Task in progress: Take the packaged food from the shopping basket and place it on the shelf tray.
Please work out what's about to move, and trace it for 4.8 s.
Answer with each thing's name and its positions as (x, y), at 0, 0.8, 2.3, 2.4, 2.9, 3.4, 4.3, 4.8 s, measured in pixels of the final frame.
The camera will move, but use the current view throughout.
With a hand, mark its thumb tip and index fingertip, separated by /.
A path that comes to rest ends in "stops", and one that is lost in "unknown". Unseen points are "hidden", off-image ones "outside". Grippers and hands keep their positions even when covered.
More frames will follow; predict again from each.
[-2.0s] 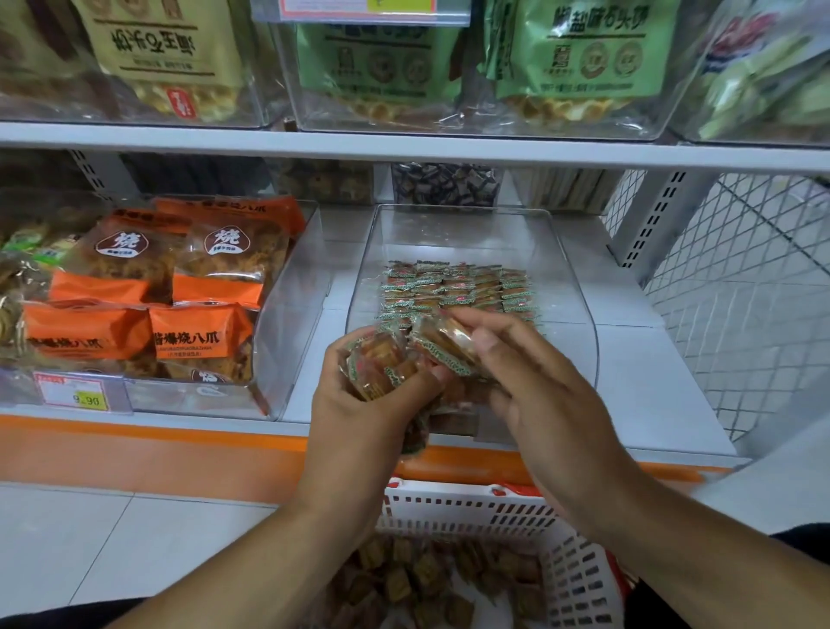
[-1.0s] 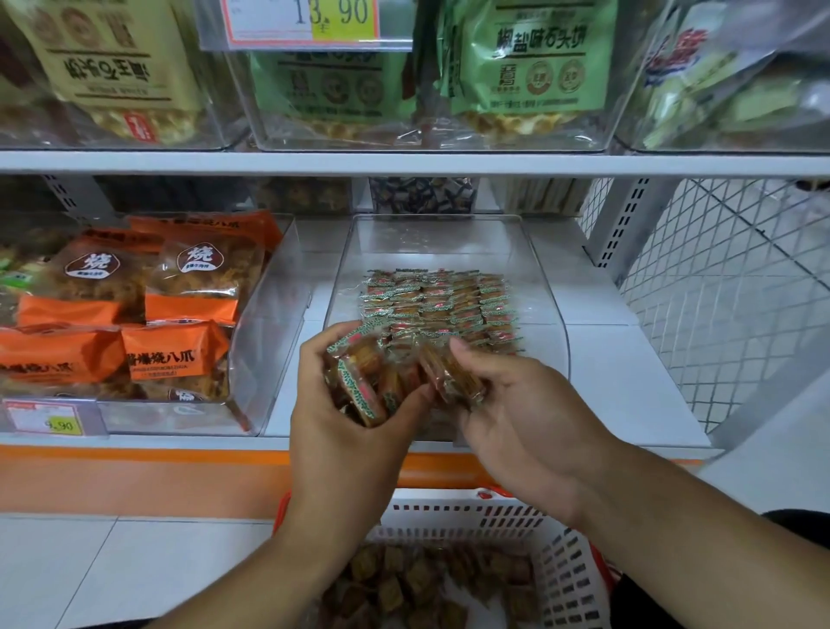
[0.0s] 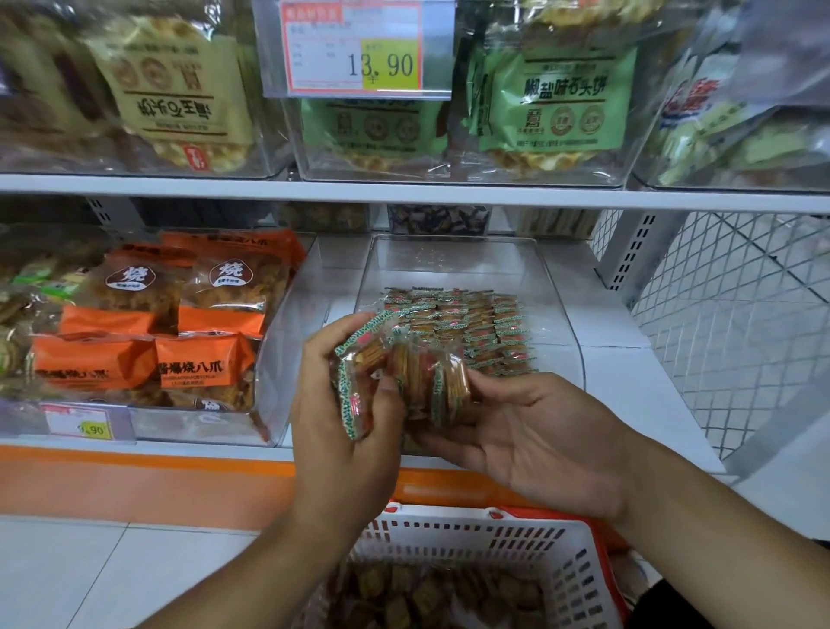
bunch of small wrapped biscuits: (399, 374) (406, 365) (414, 356) (413, 356) (418, 349) (397, 354) (399, 352) (387, 359)
left hand: (379, 372)/(368, 318) (397, 344)/(374, 305) (388, 357)/(378, 315) (389, 359)/(386, 311) (394, 351)/(393, 304) (392, 324)/(363, 303) (398, 348)/(366, 309) (382, 330)/(366, 318)
right hand: (456, 378)/(406, 378) (435, 355)/(388, 370) (439, 341)/(377, 365) (435, 340)/(375, 359) (430, 332)/(386, 337) (412, 359)/(386, 339) (434, 354)/(416, 346) (428, 388)/(398, 367)

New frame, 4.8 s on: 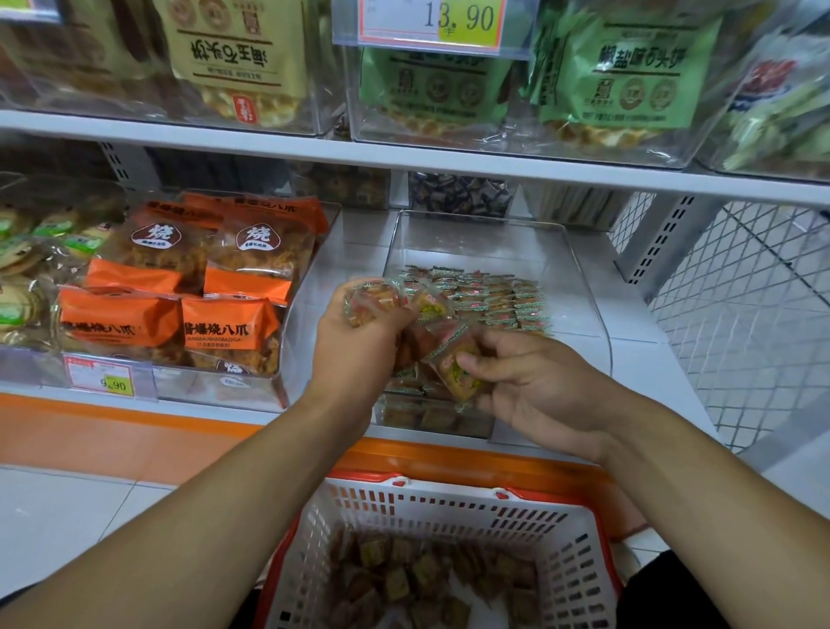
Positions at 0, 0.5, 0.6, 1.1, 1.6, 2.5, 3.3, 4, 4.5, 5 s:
bunch of small wrapped biscuits: (418, 333) (422, 328) (420, 322) (405, 305) (412, 299) (456, 363) (449, 381) (473, 352) (475, 397) (453, 367)
left hand: (413, 304)/(398, 291) (423, 322)/(409, 296) (415, 314)/(399, 289) (430, 312)/(416, 287) (428, 310)/(415, 290) (458, 346)/(481, 340) (467, 336)/(469, 349) (461, 305)/(476, 324) (477, 328)/(510, 358) (426, 315)/(448, 313)
right hand: (461, 364)/(428, 342) (458, 334)/(422, 325) (463, 331)/(435, 324) (405, 259)/(407, 257) (419, 289)/(422, 278) (497, 329)/(494, 314) (572, 378)/(564, 384) (492, 354)/(480, 317) (480, 399)/(454, 331) (455, 365)/(453, 324)

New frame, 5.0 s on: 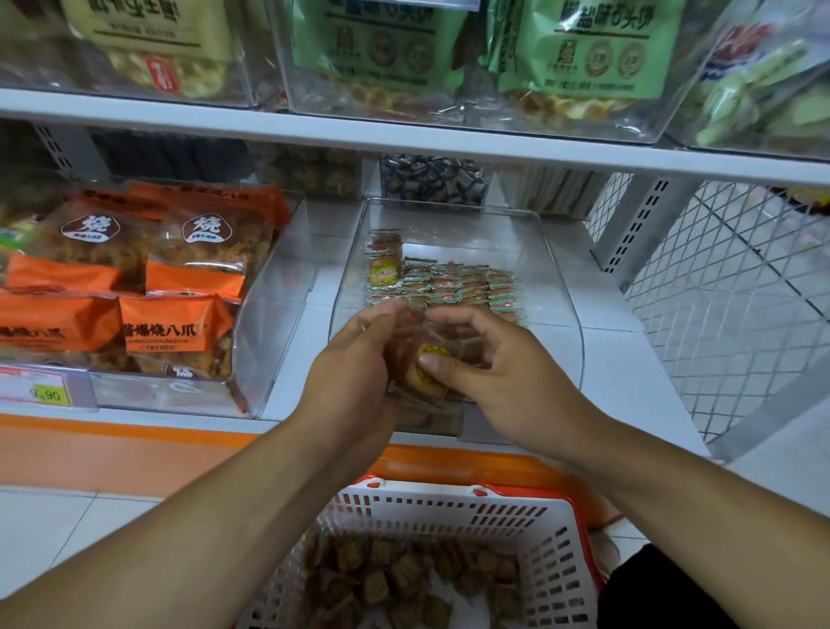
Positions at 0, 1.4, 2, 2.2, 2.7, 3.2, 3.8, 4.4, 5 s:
bunch of small wrapped biscuits: (420, 363) (384, 290) (385, 284) stops
bunch of small wrapped biscuits: hidden hidden hidden hidden hidden (383, 587) (384, 591) (390, 582) (396, 557)
left hand: (389, 309)/(414, 306) (424, 402)/(423, 345) (414, 418)/(412, 363) (414, 406)/(421, 350) (382, 537)/(360, 512) (338, 627)/(336, 565) (380, 606)/(366, 583) (377, 555)/(398, 571) (411, 517)/(418, 524)
right hand: (419, 362)/(418, 318) (391, 296)/(406, 252) (394, 299)/(404, 248) (391, 300)/(408, 247) (406, 299)/(403, 292) (412, 592)/(429, 596) (386, 567)/(402, 575) (390, 583)/(400, 553) (407, 568)/(396, 526)

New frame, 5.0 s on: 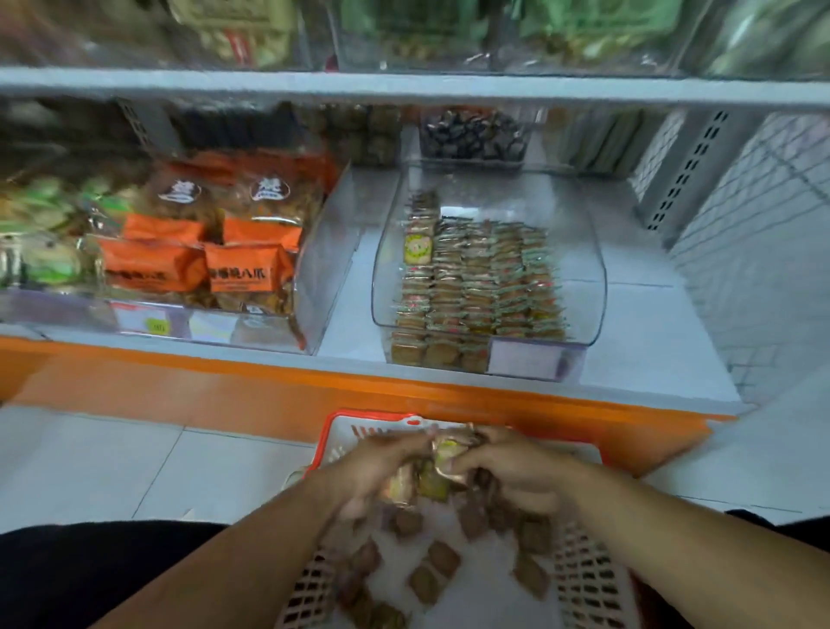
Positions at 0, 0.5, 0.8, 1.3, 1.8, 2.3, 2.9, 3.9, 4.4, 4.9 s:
bunch of small wrapped biscuits: (431, 469) (457, 320) (464, 273) (449, 284) (459, 281) (462, 278) (472, 283) (472, 285) (465, 279) (471, 280)
left hand: (444, 438)/(450, 447) (456, 295)/(467, 290) (465, 260)/(463, 244) (456, 276)/(451, 242) (455, 269)/(451, 238) (461, 268)/(453, 237) (464, 270)/(457, 237) (467, 273)/(459, 239) (462, 270)/(455, 237) (461, 266)/(453, 232)
right hand: (440, 477)/(431, 448) (474, 325)/(464, 273) (481, 256)/(457, 237) (456, 241)/(468, 207) (458, 221)/(468, 206) (447, 235)/(465, 194) (459, 223)/(464, 199) (470, 224)/(471, 196) (464, 214)/(451, 201) (458, 222)/(473, 197)

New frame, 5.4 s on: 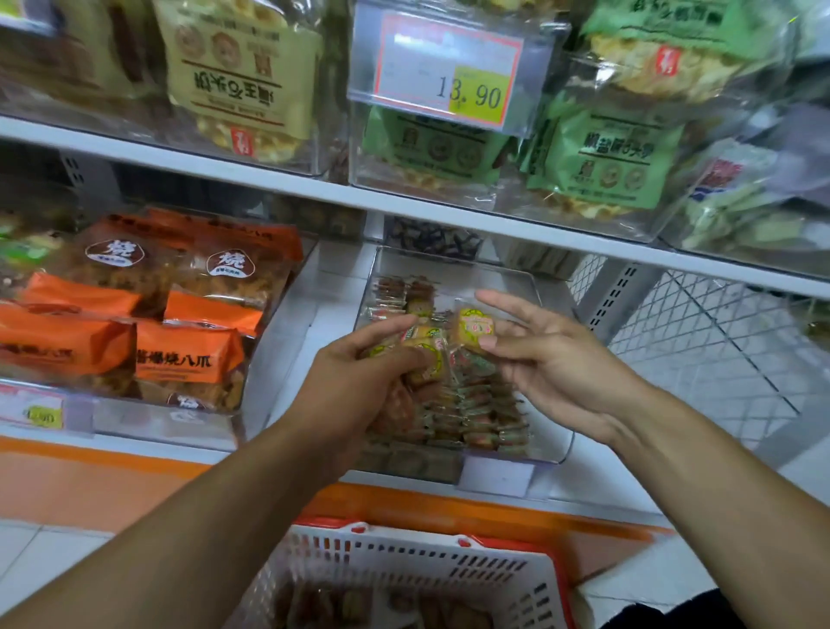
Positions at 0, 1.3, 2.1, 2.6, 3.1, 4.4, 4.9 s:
bunch of small wrapped biscuits: (431, 353) (407, 358) (417, 378) (435, 375) (441, 357) (441, 379) (465, 320)
left hand: (430, 357)/(427, 319) (424, 339)/(420, 358) (375, 316)/(406, 326) (416, 328)/(454, 337) (411, 352)/(432, 332) (443, 355)/(436, 335) (439, 380)/(437, 356)
right hand: (481, 346)/(469, 300) (431, 331)/(441, 291) (387, 395)/(413, 372) (421, 400)/(439, 365) (457, 369)/(476, 340) (452, 374)/(455, 349) (471, 322)/(466, 305)

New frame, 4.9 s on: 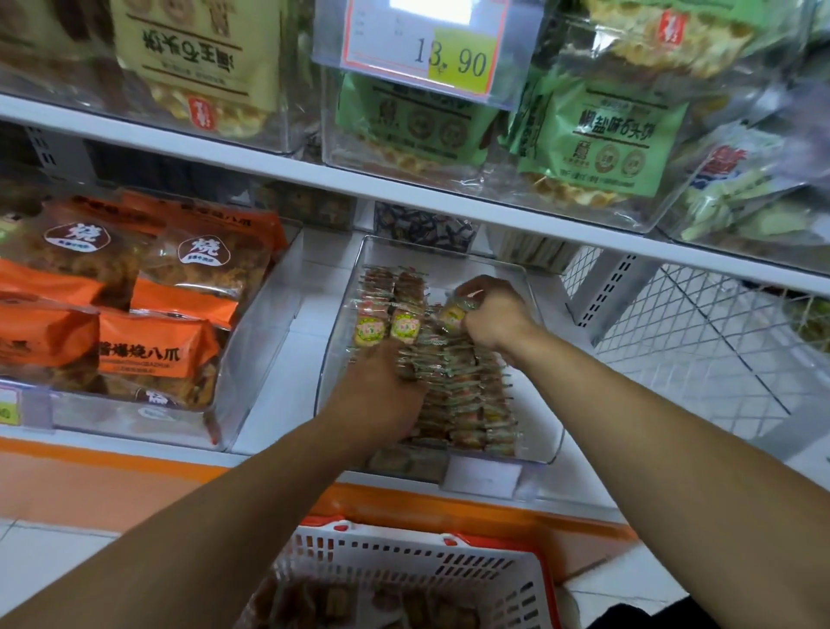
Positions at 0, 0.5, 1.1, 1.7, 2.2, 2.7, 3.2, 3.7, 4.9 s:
bunch of small wrapped biscuits: (454, 314) (442, 299) (433, 320) stops
handful of small wrapped biscuits: hidden hidden outside outside outside outside outside outside (373, 620)
left hand: (424, 377)/(423, 351) (419, 383)/(408, 349) (383, 510)/(378, 507) outside outside outside outside outside outside
right hand: (460, 316)/(455, 298) (455, 310)/(462, 283) (458, 375)/(451, 366) outside outside outside outside outside outside/(370, 618)

